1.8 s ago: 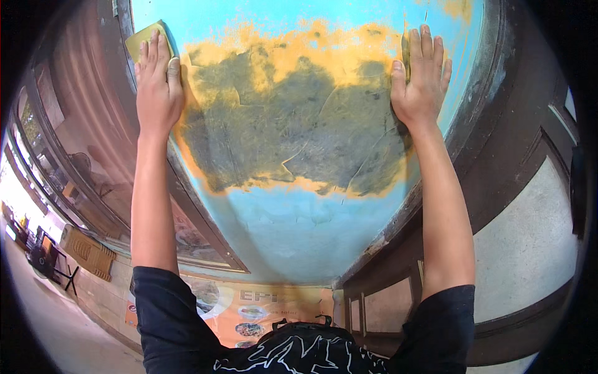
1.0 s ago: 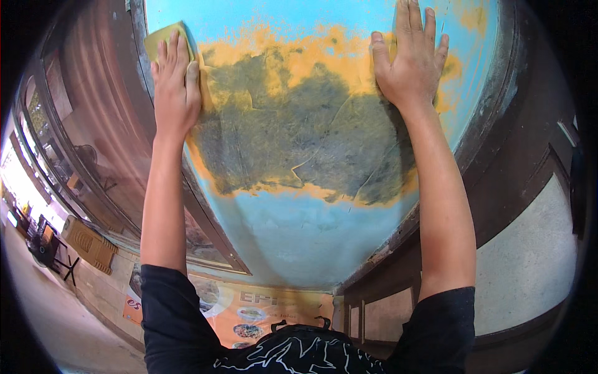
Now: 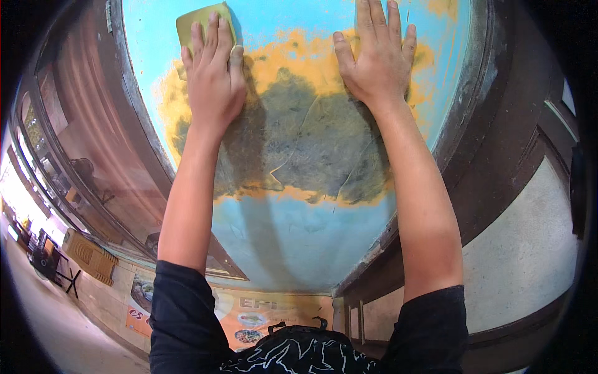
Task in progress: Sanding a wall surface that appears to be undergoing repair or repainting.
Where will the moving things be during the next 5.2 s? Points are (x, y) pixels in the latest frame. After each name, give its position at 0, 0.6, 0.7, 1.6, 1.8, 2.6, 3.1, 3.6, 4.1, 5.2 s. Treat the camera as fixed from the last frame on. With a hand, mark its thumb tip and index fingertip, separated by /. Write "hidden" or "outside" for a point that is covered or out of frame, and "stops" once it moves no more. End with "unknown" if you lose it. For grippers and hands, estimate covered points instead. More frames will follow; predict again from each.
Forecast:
yellow-green sandpaper sheet: (205, 30) (250, 15) (258, 23) (308, 14) (311, 28) (348, 14) (362, 23) (357, 19) (356, 18) (351, 15)
left hand: (237, 49)/(225, 20) (284, 39)/(273, 7) (291, 46)/(280, 13) (342, 36)/(328, 2) (343, 51)/(325, 20) (379, 41)/(364, 8) (392, 52)/(380, 18) (354, 56)/(366, 27) (330, 44)/(337, 40) (307, 6)/outside
right hand: (340, 35)/outside (350, 41)/(373, 6) (354, 43)/(376, 8) (365, 48)/(377, 16) (370, 54)/(381, 23) (389, 50)/(399, 20) (388, 62)/(400, 31) (379, 48)/(366, 24) (352, 39)/(359, 17) (321, 33)/outside

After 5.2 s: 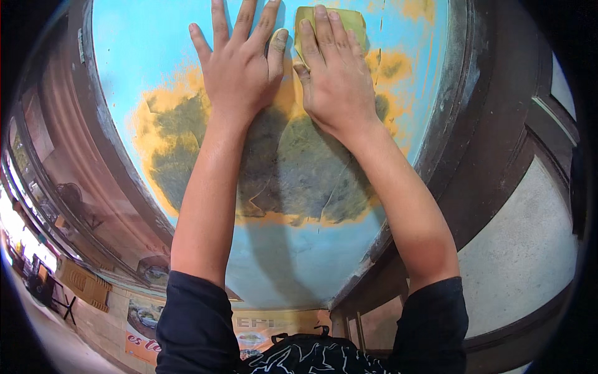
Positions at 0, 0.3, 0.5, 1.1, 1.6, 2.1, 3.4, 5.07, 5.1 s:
yellow-green sandpaper sheet: (330, 36) (335, 29) (330, 38) (343, 18) (348, 27) (352, 35) (387, 44) (431, 31) (432, 32)
right hand: (297, 59)/(305, 16) (301, 54)/(311, 12) (299, 62)/(309, 20) (308, 41)/(322, 0) (314, 48)/(328, 4) (319, 48)/(333, 6) (359, 66)/(367, 27) (408, 55)/(413, 20) (410, 58)/(415, 23)

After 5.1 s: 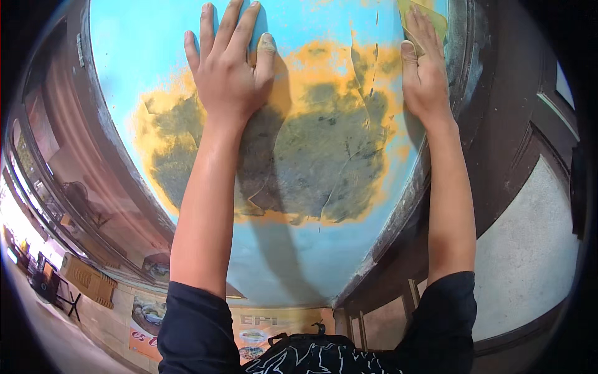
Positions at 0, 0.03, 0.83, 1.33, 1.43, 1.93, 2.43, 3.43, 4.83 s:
yellow-green sandpaper sheet: (423, 25) (425, 26) (421, 46) (411, 41) (412, 20) (391, 14) (375, 1) (371, 13) (328, 47)
left hand: (260, 39)/(249, 5) (261, 39)/(251, 5) (262, 38)/(250, 3) (260, 38)/(245, 2) (260, 38)/(246, 1) (257, 37)/(245, 1) (250, 35)/outside (262, 34)/outside (248, 32)/outside
right hand: (402, 49)/(406, 15) (403, 51)/(408, 18) (398, 62)/(405, 30) (386, 63)/(395, 27) (388, 44)/(396, 9) (367, 38)/(373, 2) (350, 29)/outside (341, 46)/(351, 4) (297, 79)/(302, 33)

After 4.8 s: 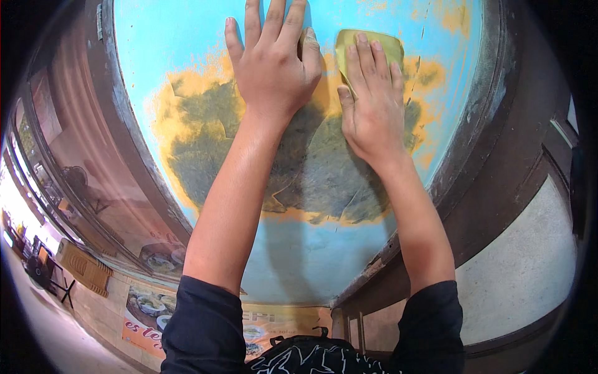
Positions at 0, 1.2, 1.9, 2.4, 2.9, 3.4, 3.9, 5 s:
yellow-green sandpaper sheet: (369, 59) (377, 17) (376, 65) (387, 77) (396, 82) (407, 80) (411, 82) (428, 74)
left hand: (301, 35)/outside (321, 33)/outside (318, 41)/(308, 3) (317, 45)/(308, 5) (321, 43)/(311, 4) (323, 46)/(314, 6) (320, 47)/(311, 9) (311, 50)/(299, 10)
right hand: (339, 83)/(348, 43) (346, 49)/(357, 8) (345, 89)/(359, 49) (356, 99)/(370, 61) (365, 104)/(380, 66) (377, 97)/(391, 62) (385, 100)/(396, 66) (406, 93)/(416, 59)

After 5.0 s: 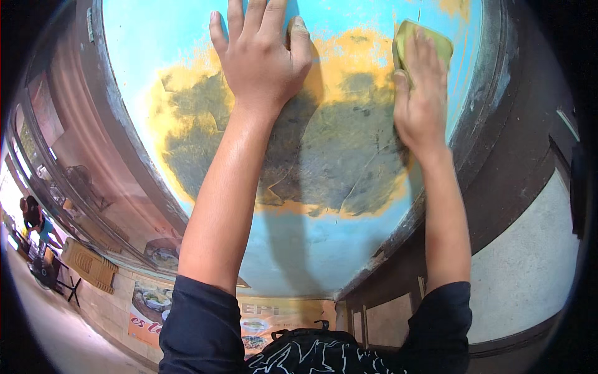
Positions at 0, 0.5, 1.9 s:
yellow-green sandpaper sheet: (423, 48) (423, 46) (448, 47)
right hand: (399, 69)/(409, 32) (401, 69)/(408, 32) (433, 66)/(436, 36)

